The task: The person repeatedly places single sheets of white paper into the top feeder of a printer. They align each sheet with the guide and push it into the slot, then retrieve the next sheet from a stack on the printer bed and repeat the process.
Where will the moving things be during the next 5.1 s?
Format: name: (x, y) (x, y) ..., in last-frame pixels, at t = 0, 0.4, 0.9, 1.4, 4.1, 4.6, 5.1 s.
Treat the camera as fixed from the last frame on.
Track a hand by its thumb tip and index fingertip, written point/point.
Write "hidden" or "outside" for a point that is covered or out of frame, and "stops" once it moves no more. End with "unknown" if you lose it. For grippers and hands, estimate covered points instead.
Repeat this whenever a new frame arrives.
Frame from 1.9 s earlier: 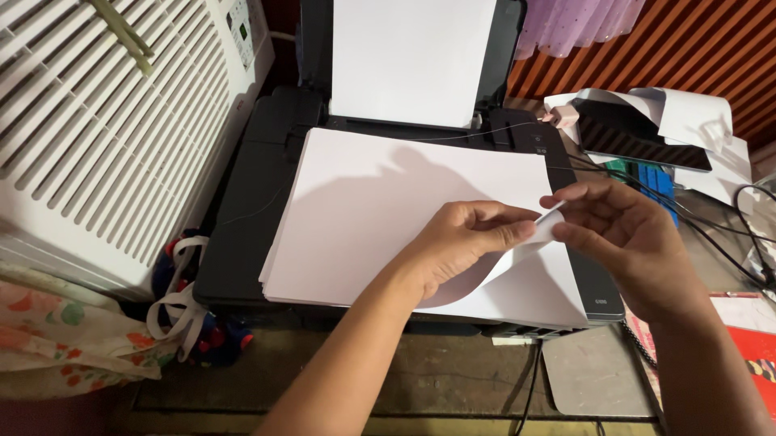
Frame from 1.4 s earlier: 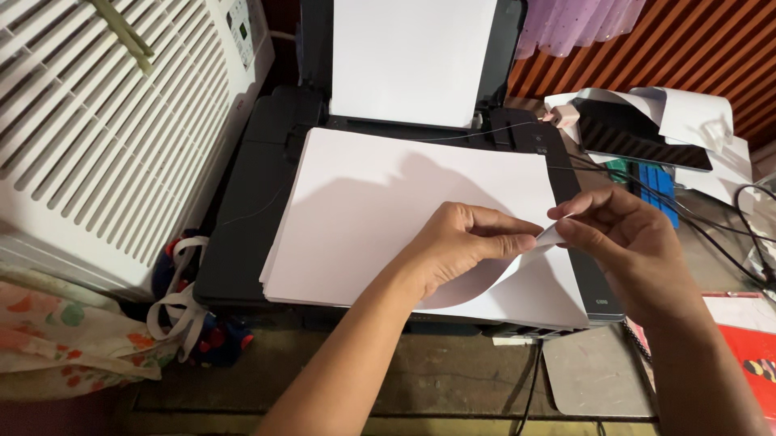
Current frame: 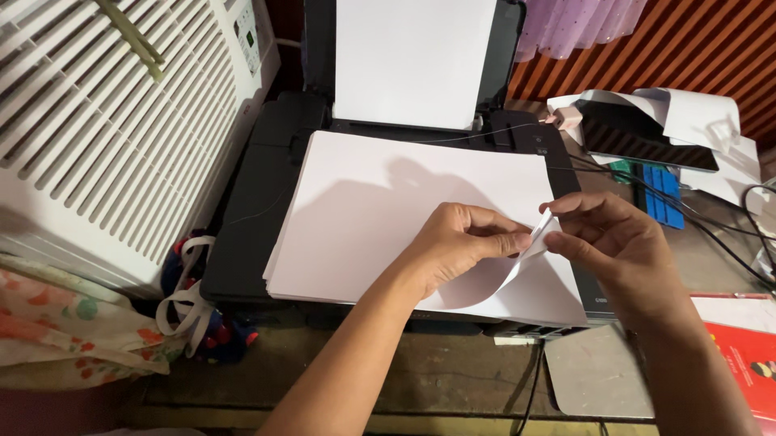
left hand: (529, 242)/(526, 239) (528, 243)/(524, 240) (514, 230)/(517, 233) (521, 211)/(513, 193) (426, 222)/(411, 188) stops
right hand: (555, 242)/(554, 210) (554, 241)/(553, 212) (567, 233)/(566, 247) (567, 194)/(567, 180) unknown

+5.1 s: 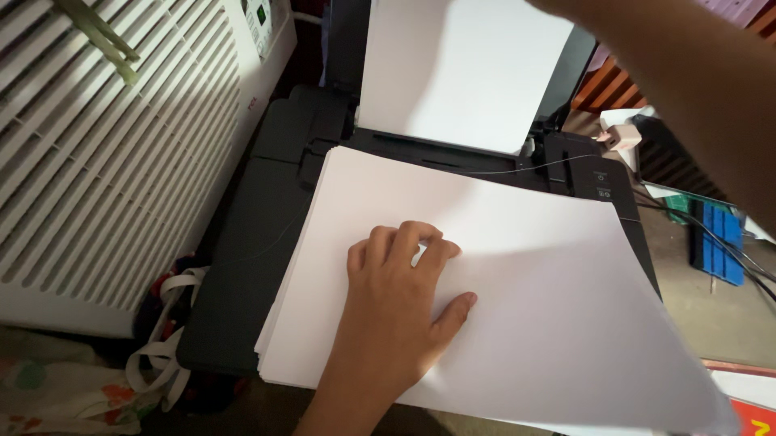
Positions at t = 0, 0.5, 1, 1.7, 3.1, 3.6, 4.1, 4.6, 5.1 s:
white paper sheet: (485, 285) (485, 285) (485, 285) (485, 285) (530, 308) (540, 300) (546, 297) (427, 257) (406, 250)
left hand: (471, 304)/(454, 258) (468, 304)/(453, 260) (473, 312)/(459, 273) outside/(498, 314) (461, 328)/(483, 312) (527, 311)/(478, 312) (524, 313)/(485, 301) (504, 310)/(488, 302) (549, 349)/(542, 298)

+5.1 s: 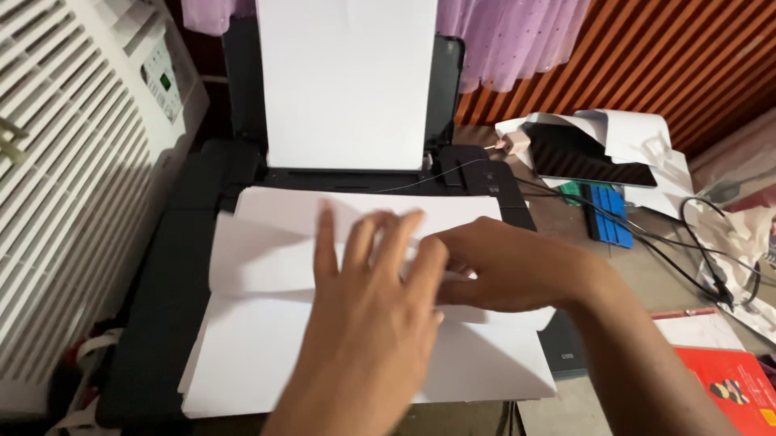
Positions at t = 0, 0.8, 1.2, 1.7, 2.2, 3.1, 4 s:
white paper sheet: (303, 248) (378, 75) (384, 55) (358, 75) (363, 77) (351, 75) (351, 75)
white paper sheet: (455, 357) (455, 357) (455, 357) (455, 357) (455, 357) (455, 357) (380, 274)
left hand: (440, 309)/(431, 270) (422, 355)/(397, 326) (420, 355)/(398, 330) (420, 357)/(399, 330) (422, 354)/(401, 326) (416, 417)/(410, 330) (414, 357)/(394, 349)
right hand: (441, 296)/(423, 272) (484, 60)/(480, 50) (452, 60)/(450, 52) (414, 119)/(420, 119) (426, 133)/(444, 135) (444, 154)/(447, 131) (445, 352)/(436, 324)

